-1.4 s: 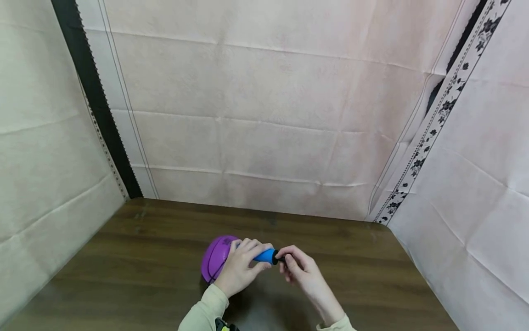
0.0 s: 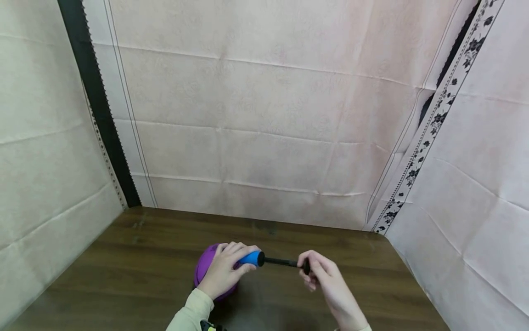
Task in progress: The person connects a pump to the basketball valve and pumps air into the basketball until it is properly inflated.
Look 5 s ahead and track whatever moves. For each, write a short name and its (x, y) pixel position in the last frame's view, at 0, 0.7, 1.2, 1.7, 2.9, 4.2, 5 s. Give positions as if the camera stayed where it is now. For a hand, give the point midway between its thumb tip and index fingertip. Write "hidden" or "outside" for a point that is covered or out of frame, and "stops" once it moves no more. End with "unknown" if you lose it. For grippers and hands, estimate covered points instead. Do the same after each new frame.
blue and black hand pump: (252, 258) (261, 265) (252, 257) (261, 265) (263, 265) (264, 266) (251, 258)
left hand: (259, 259) (269, 267) (258, 258) (266, 264) (268, 266) (269, 266) (258, 259)
right hand: (299, 262) (276, 265) (304, 259) (274, 265) (277, 265) (277, 265) (303, 258)

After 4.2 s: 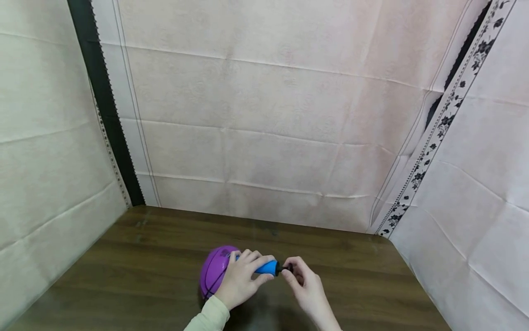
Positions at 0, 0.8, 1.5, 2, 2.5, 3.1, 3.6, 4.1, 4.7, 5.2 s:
blue and black hand pump: (268, 268) (255, 259) (267, 270) (270, 271) (256, 261) (269, 272) (265, 268) (254, 260) (268, 270) (267, 270)
left hand: (272, 267) (262, 260) (272, 271) (275, 272) (262, 262) (275, 273) (270, 269) (260, 261) (274, 272) (273, 271)
right hand: (281, 267) (307, 261) (284, 274) (287, 274) (308, 266) (284, 274) (290, 272) (310, 266) (281, 271) (282, 272)

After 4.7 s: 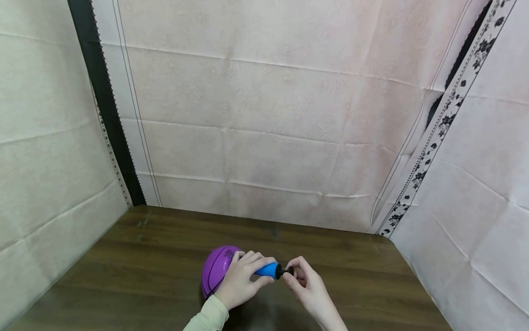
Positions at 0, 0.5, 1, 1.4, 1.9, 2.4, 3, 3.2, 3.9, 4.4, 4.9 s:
blue and black hand pump: (269, 269) (267, 269) (254, 260) (253, 259) (269, 269) (273, 268) (261, 260) (266, 264) (273, 269) (262, 260) (265, 264)
left hand: (274, 271) (274, 271) (259, 260) (260, 260) (275, 270) (277, 269) (266, 260) (271, 263) (277, 268) (266, 260) (270, 264)
right hand: (282, 270) (282, 271) (307, 263) (303, 263) (282, 269) (290, 267) (313, 259) (297, 263) (288, 269) (317, 259) (297, 267)

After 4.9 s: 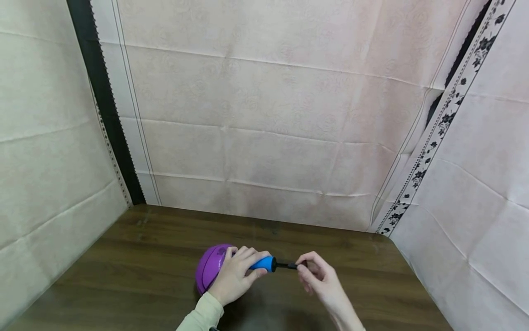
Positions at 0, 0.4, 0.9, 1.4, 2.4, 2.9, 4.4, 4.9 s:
blue and black hand pump: (264, 263) (269, 268) (270, 268) (254, 258) (270, 270) (265, 271) (261, 269) (259, 266)
left hand: (269, 263) (275, 268) (274, 267) (259, 258) (275, 272) (270, 273) (265, 271) (262, 266)
right hand: (296, 266) (282, 269) (289, 268) (311, 262) (283, 275) (282, 282) (277, 277) (294, 277)

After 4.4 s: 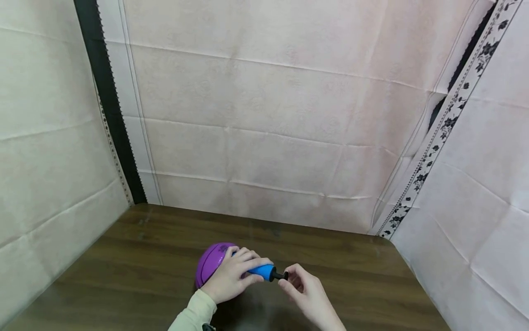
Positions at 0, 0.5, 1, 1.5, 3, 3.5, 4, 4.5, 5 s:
blue and black hand pump: (263, 270) (261, 267) (251, 260) (267, 267) (267, 270) (260, 262) (265, 265) (270, 271) (257, 259)
left hand: (267, 272) (264, 267) (255, 260) (271, 268) (271, 271) (264, 263) (270, 266) (273, 271) (259, 258)
right hand: (279, 278) (296, 278) (308, 272) (290, 281) (283, 268) (307, 261) (294, 267) (287, 274) (314, 264)

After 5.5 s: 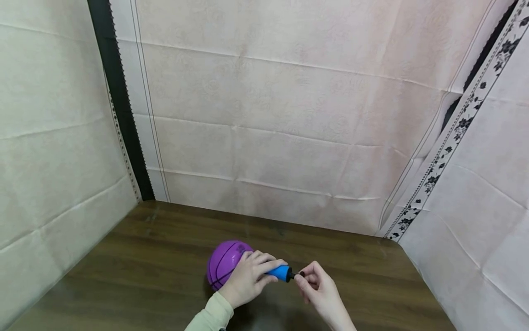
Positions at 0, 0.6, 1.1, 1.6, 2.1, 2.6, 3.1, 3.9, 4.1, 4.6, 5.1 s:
blue and black hand pump: (279, 271) (278, 270) (267, 261) (279, 270) (266, 259) (277, 271) (271, 272) (274, 269) (274, 270) (275, 272) (265, 260)
left hand: (280, 271) (279, 269) (270, 261) (281, 269) (269, 259) (281, 271) (272, 271) (277, 269) (276, 271) (276, 270) (268, 261)
right hand: (296, 276) (298, 276) (313, 270) (297, 272) (319, 269) (290, 273) (294, 289) (295, 274) (291, 277) (300, 278) (317, 275)

